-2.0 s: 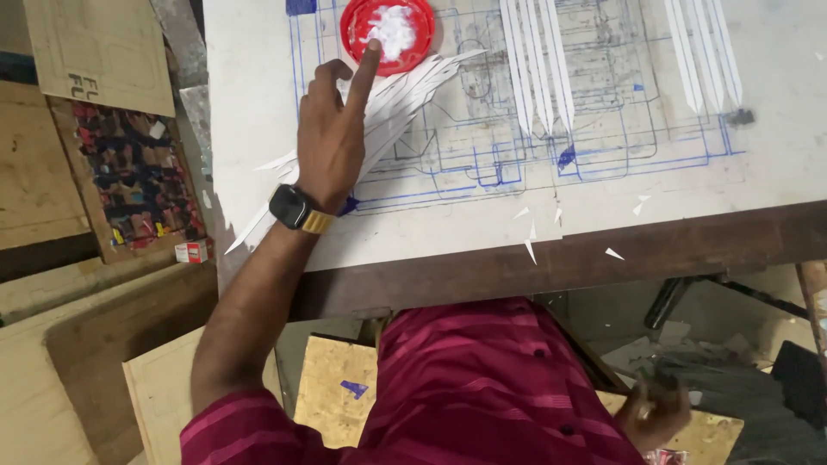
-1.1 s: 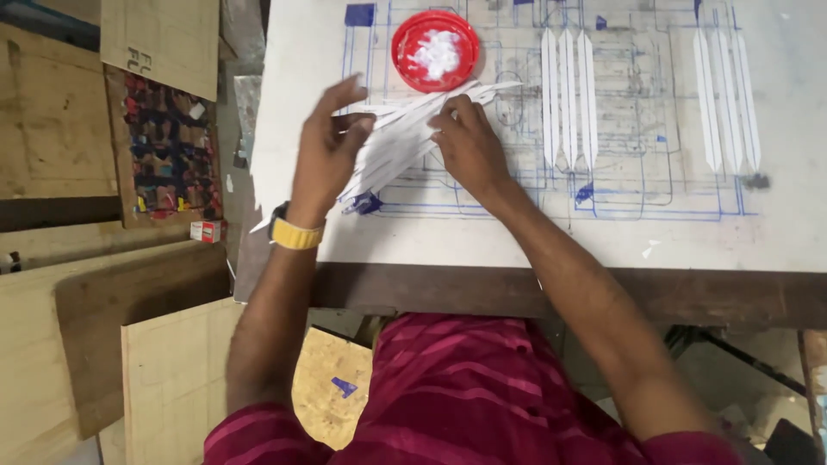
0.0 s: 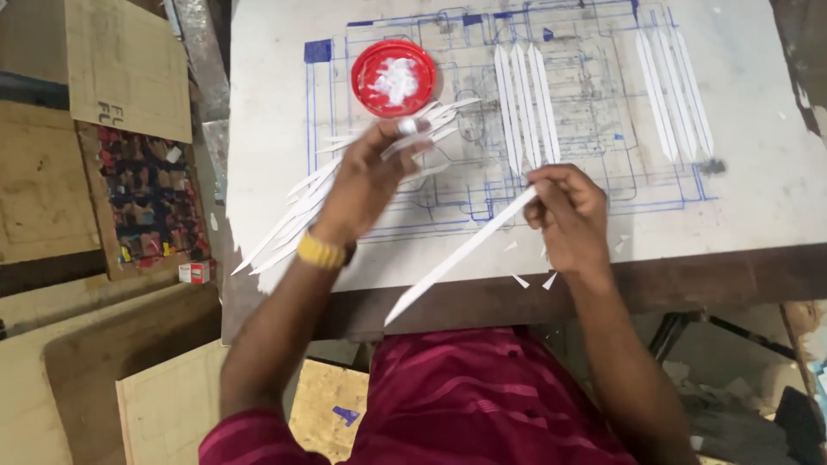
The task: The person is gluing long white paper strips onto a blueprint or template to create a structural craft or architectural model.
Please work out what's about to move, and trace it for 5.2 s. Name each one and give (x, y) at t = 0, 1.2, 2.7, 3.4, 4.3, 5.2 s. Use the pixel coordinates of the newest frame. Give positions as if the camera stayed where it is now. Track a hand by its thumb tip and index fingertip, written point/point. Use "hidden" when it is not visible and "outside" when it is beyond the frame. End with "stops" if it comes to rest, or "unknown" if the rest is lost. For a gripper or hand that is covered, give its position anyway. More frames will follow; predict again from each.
white pointed paper strip: (468, 249) (501, 242) (502, 258) (517, 259) (637, 74) (633, 67)
pile of white paper strips: (339, 174) (339, 174) (339, 174) (339, 174) (360, 166) (326, 165)
left hand: (411, 162)/(416, 126) (454, 323)/(441, 324) (492, 282)/(469, 240) (472, 319)/(473, 323) (468, 137)/(467, 65) (453, 229)/(439, 162)
right hand: (540, 183)/(533, 177) (554, 167)/(553, 151) (526, 213)/(526, 222) (543, 219)/(541, 231) (607, 114)/(606, 103) (607, 101)/(603, 99)

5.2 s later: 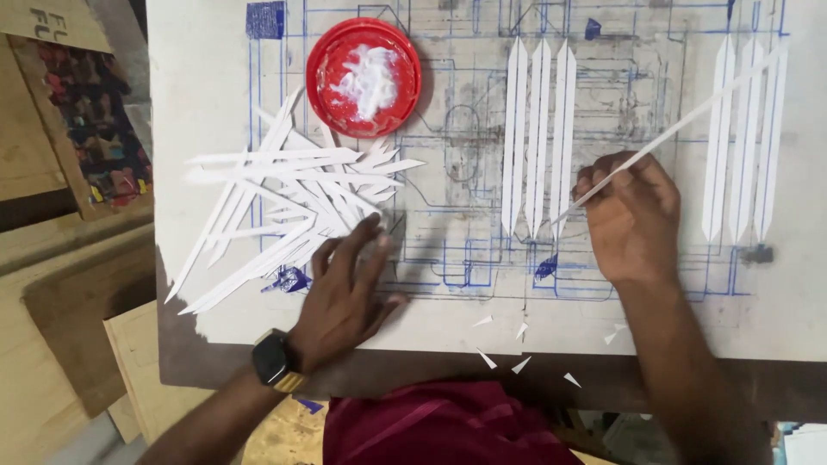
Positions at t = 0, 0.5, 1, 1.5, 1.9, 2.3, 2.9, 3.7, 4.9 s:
white pointed paper strip: (665, 136) (609, 152) (523, 116) (493, 111) (494, 107) (489, 107) (484, 107) (484, 108) (488, 100)
left hand: (407, 300)/(391, 235) (470, 201)/(449, 123) (480, 154)/(437, 65) (495, 69)/(463, 12) (498, 78)/(473, 43) (493, 76)/(469, 52) (487, 95)/(470, 47) (489, 97)/(466, 15) (478, 79)/outside
right hand: (619, 174)/(616, 168) (600, 154)/(600, 152) (520, 191)/(526, 191) (526, 206)/(523, 193) (514, 225)/(485, 190) (517, 235)/(481, 193) stops

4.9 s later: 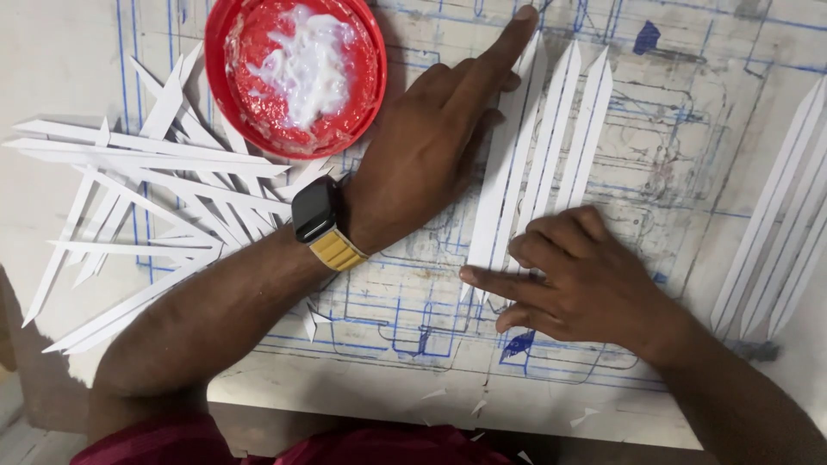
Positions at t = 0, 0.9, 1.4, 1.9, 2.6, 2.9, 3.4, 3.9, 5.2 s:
white pointed paper strip: (499, 165) (499, 166) (496, 163) (495, 165) (495, 181) (511, 151) stops
white pointed paper strip: hidden hidden hidden hidden hidden hidden hidden (478, 420) outside
left hand: (491, 122)/(509, 23) (501, 138)/(521, 18) (468, 134)/(508, 24) (478, 125)/(504, 33) (513, 151)/outside unknown
right hand: (500, 334)/(464, 277) (500, 339)/(466, 279) (501, 340)/(467, 283) (501, 345)/(463, 290) (487, 280)/(497, 200) (494, 315)/(489, 264) (297, 240)/(287, 227) (460, 408)/(467, 403) outside/(459, 463)

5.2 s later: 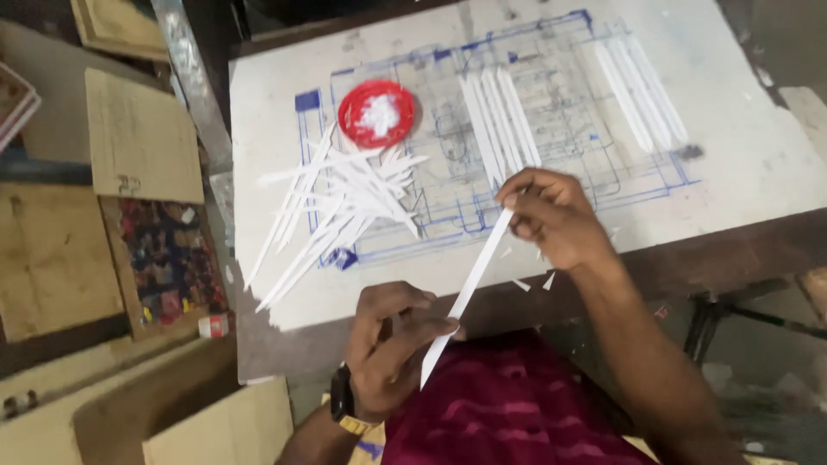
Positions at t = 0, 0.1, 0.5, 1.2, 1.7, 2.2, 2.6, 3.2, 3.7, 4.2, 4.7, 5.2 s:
white pointed paper strip: (470, 284) (477, 272) (471, 247) (497, 285) (473, 276) (499, 224) (522, 201) (466, 82) (465, 95) (460, 96) (460, 101) (460, 94)
left hand: (448, 320)/(450, 312) (451, 325)/(448, 320) (456, 269)/(436, 258) (455, 298)/(413, 272) (478, 309)/(454, 314) (482, 329)/(459, 325) (469, 199)/(458, 174) (459, 38)/(443, 37) (461, 62)/(448, 68) (463, 64)/(449, 63) (459, 86)/(445, 66) (456, 86)/(441, 34)
right hand: (506, 201)/(502, 197) (517, 185)/(515, 181) (511, 236)/(495, 224) (482, 233)/(484, 235) (483, 224)/(480, 231) (513, 180)/(509, 182) (506, 200)/(515, 195) (512, 151)/(511, 141) (514, 174)/(481, 151) (513, 176)/(476, 158) stops

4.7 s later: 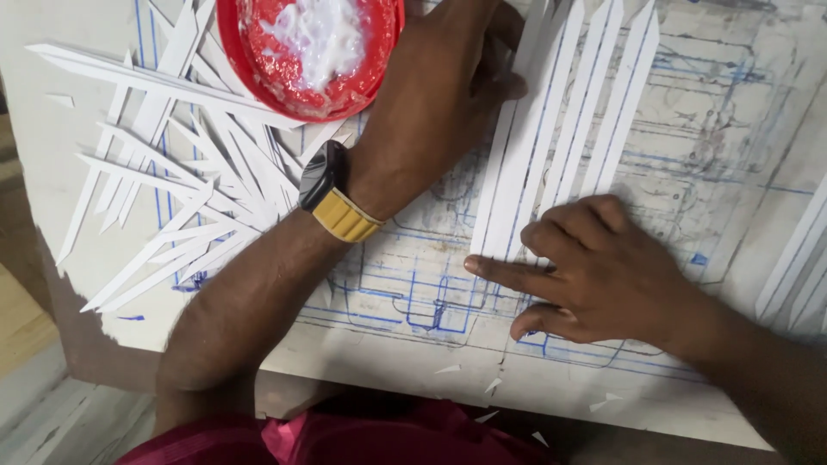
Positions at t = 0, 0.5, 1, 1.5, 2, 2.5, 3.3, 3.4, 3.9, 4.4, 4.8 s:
left hand: (522, 81)/(509, 30) (514, 86)/outside (509, 82)/outside (511, 84)/outside (480, 51)/outside (475, 55)/outside (508, 43)/outside (516, 46)/outside (488, 201)/(504, 80) (467, 292)/(468, 185) (466, 294)/(455, 182)
right hand: (512, 339)/(474, 269) (513, 341)/(475, 269) (518, 349)/(473, 267) (522, 356)/(466, 267) (517, 350)/(473, 267) (518, 350)/(473, 268) (521, 358)/(478, 264) (520, 358)/(478, 261) (547, 259)/(559, 250) (514, 306)/(492, 260) (513, 310)/(488, 263)

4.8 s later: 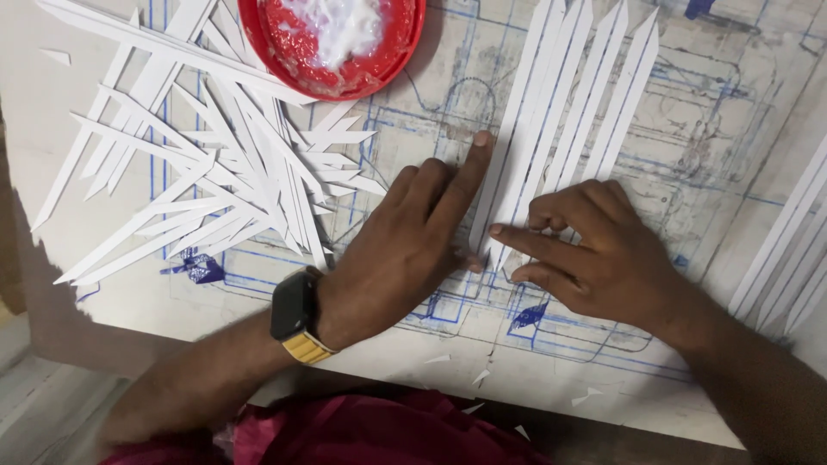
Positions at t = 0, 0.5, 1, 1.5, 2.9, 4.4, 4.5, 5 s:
white pointed paper strip: hidden hidden hidden hidden hidden (450, 373) (447, 371) outside
pile of white paper strips: (207, 145) (207, 145) (207, 145) (201, 186) (491, 326) (500, 364) stops
left hand: (476, 263)/(485, 141) (472, 274)/(470, 153) (86, 232)/outside (114, 269)/outside (252, 382)/(222, 366) (250, 376)/(210, 339) (251, 310)/(197, 282) (359, 114)/(323, 25)
right hand: (515, 285)/(497, 236) (514, 279)/(502, 237) (416, 299)/(394, 261) (125, 195)/(56, 102) (291, 263)/(269, 226) (422, 410)/(393, 401) (421, 409)/(397, 401) outside

